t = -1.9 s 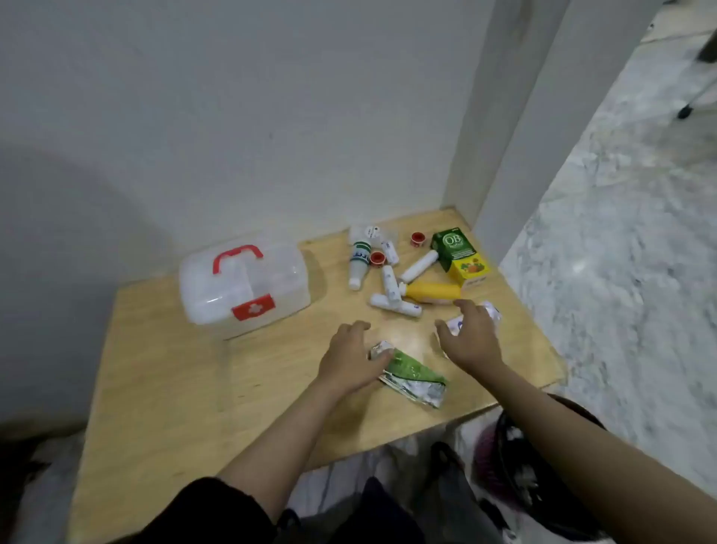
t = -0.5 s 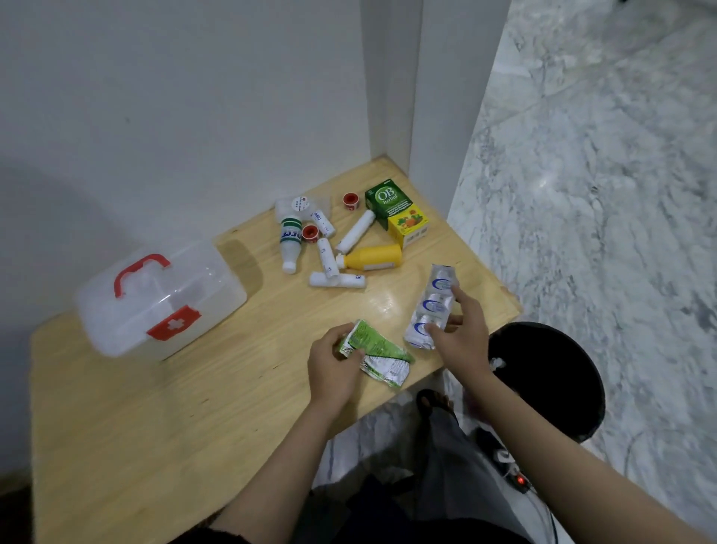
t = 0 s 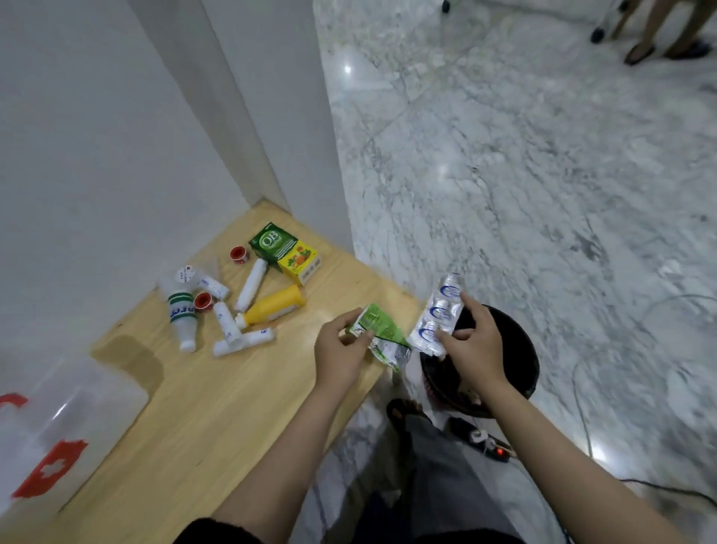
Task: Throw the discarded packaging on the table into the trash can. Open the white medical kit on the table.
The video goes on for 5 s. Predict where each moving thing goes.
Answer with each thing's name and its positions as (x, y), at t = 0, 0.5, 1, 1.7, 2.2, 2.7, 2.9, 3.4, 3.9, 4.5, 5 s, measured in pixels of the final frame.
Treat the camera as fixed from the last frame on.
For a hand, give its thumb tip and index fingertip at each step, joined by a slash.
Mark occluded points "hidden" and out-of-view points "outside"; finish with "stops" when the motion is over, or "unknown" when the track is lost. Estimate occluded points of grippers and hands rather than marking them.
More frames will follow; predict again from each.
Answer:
crumpled green and white wrapper: (382, 337) (465, 353) (465, 375) (465, 375) hidden hidden hidden hidden hidden hidden hidden
silver and blue blister strip: (437, 315) (533, 350) (521, 340) hidden hidden hidden hidden hidden hidden hidden hidden
white medical kit with red handle: (56, 432) (56, 432) (56, 432) (56, 432) (56, 432) (56, 432) (56, 432) (45, 429) (59, 441) (94, 488) (93, 451)
left hand: (373, 331)/(365, 311) (489, 322)/(492, 306) (500, 329)/(494, 313) (358, 280)/(353, 256) (117, 398)/(100, 377) (33, 482)/outside (48, 471)/outside (64, 473)/outside (68, 487)/outside outside (64, 519)/outside
right hand: (437, 335)/(458, 295) (532, 364)/(553, 337) (537, 354)/(554, 336) (397, 271)/(410, 241) (159, 351)/(152, 320) (70, 418)/(45, 397) (74, 416)/(50, 397) (82, 410)/(49, 394) (94, 410)/(67, 394) (69, 438)/(43, 429) (12, 377)/outside

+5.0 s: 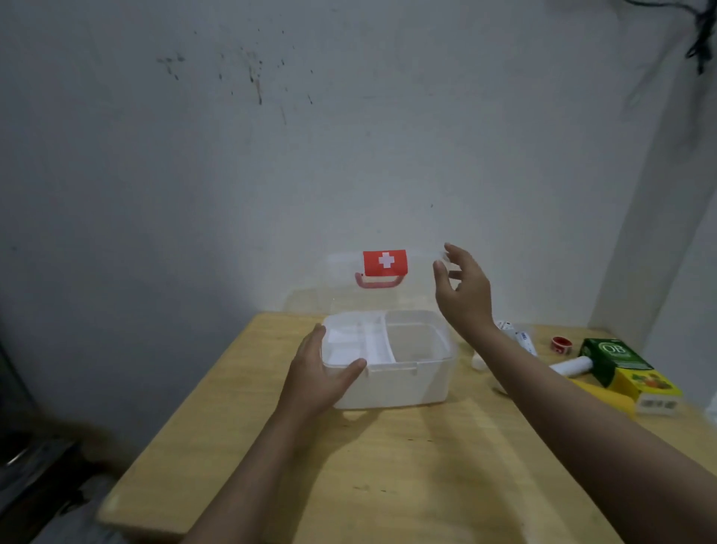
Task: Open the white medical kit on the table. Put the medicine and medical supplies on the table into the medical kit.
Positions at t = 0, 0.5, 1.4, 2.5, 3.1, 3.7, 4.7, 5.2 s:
white medical kit with red handle: (387, 353) (389, 335) stops
green and yellow medicine box: (630, 375) (630, 375) (630, 375) (533, 298) (414, 320) (406, 327) (398, 329) (398, 329)
yellow bottle with white cap: (607, 397) (607, 397) (607, 397) (607, 397) (607, 397) (607, 397) (607, 397) (567, 390)
left hand: (363, 360)/(324, 322) (368, 338)/(334, 308) (360, 334)/(332, 307) stops
right hand: (437, 262)/(446, 245) (414, 267)/(440, 234) (516, 328)/(524, 311) (547, 312)/(551, 294) (425, 312)/(420, 305) (413, 326)/(412, 319) (513, 330)/(513, 322) (567, 397)/(563, 374)

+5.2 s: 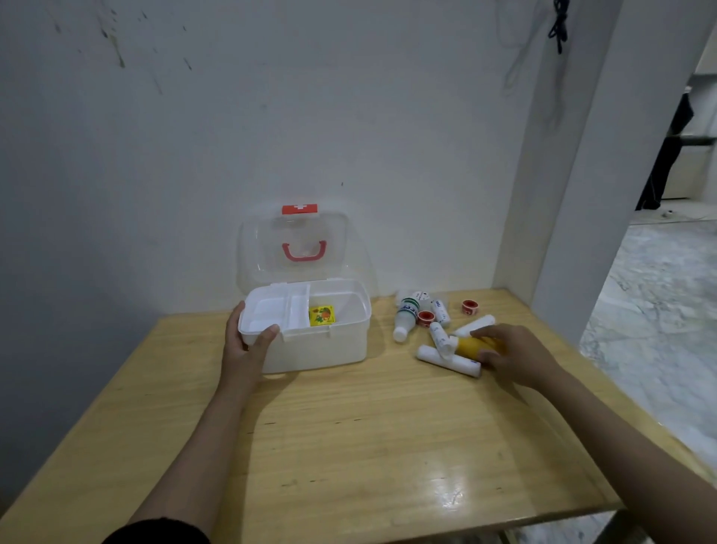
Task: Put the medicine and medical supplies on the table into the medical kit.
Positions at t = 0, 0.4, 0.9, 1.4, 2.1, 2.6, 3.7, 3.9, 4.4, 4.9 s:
yellow bottle with white cap: (475, 348) (479, 314) (346, 277) (317, 314) (326, 315) stops
long white bandage roll with blue logo: (448, 360) (448, 360) (448, 360) (448, 360) (448, 360) (442, 360) (442, 336) (421, 308) (419, 362) (419, 362)
long white printed bandage roll: (441, 340) (441, 340) (441, 340) (441, 340) (441, 340) (441, 340) (445, 321) (425, 293) (349, 284) (388, 286)
right hand: (475, 354)/(471, 334) (474, 322)/(479, 301) (352, 273)/(362, 237) (323, 306)/(328, 304) (433, 335)/(432, 330) (454, 353)/(459, 350) (449, 344)/(458, 333) (428, 310)/(437, 300) (356, 279)/(355, 277) (403, 288)/(404, 284)

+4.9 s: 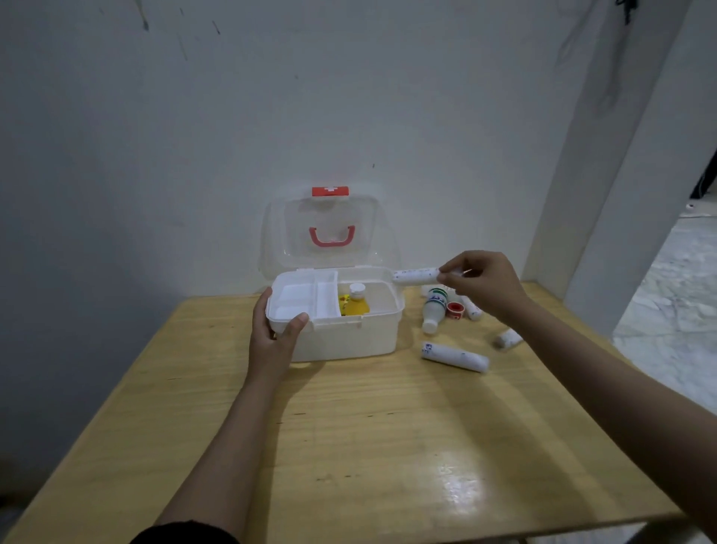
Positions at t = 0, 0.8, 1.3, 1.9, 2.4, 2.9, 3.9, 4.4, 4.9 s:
long white bandage roll with blue logo: (455, 357) (453, 360) (437, 273) (385, 290) stops
long white printed bandage roll: (423, 276) (459, 345) (441, 255) (376, 279) (370, 285) stops
plain white bandage roll: (507, 338) (507, 338) (507, 338) (507, 338) (507, 338) (507, 338) (512, 336) (511, 337) (407, 260)
right hand: (440, 278)/(441, 274) (470, 368)/(474, 352) (456, 276)/(457, 257) (392, 268)/(372, 270) (386, 283)/(368, 273) (384, 273)/(373, 257) (504, 324)/(517, 311) (504, 334)/(517, 320) (404, 264)/(406, 249)

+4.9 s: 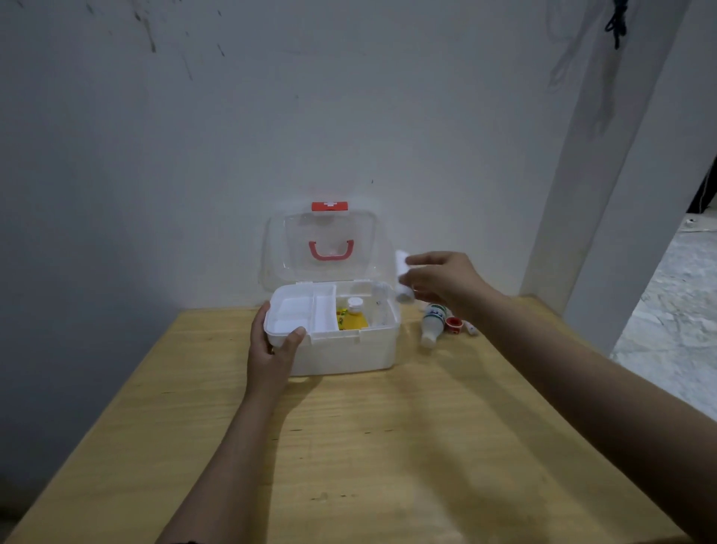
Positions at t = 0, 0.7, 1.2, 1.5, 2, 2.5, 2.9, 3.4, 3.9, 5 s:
plain white bandage roll: (403, 276) (324, 316) (324, 309) stops
right hand: (402, 279)/(404, 264) (313, 305)/(326, 304) (369, 307)/(369, 303) (373, 327)/(374, 321) (366, 328)/(374, 326) (375, 297)/(378, 291) (373, 285)/(373, 273) (358, 288)/(365, 280) (367, 301)/(367, 286) (389, 282)/(395, 270)

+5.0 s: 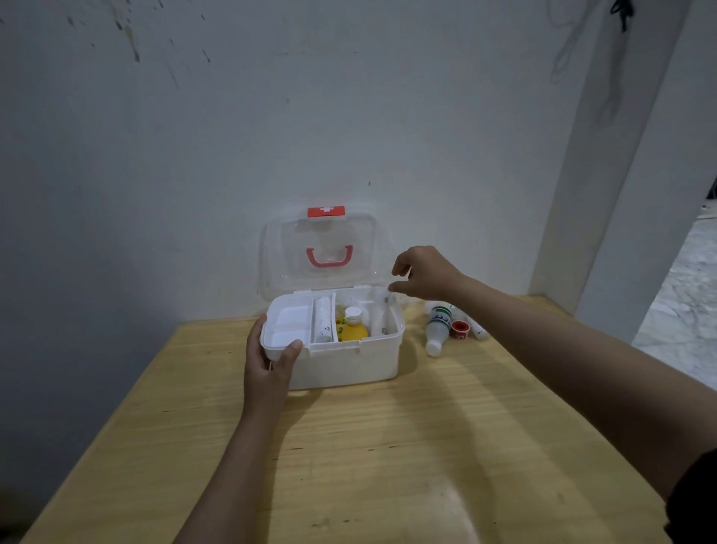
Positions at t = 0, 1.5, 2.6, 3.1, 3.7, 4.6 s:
white bottle with green label: (438, 329) (432, 268) (382, 318) stops
short white gauze roll: (477, 329) (477, 329) hidden (478, 320) (310, 303) (287, 337)
right hand: (390, 288)/(396, 275) (445, 255)/(451, 248) (431, 304)/(436, 303) (478, 325)/(481, 317) (318, 305)/(318, 294) (440, 303)/(440, 297)

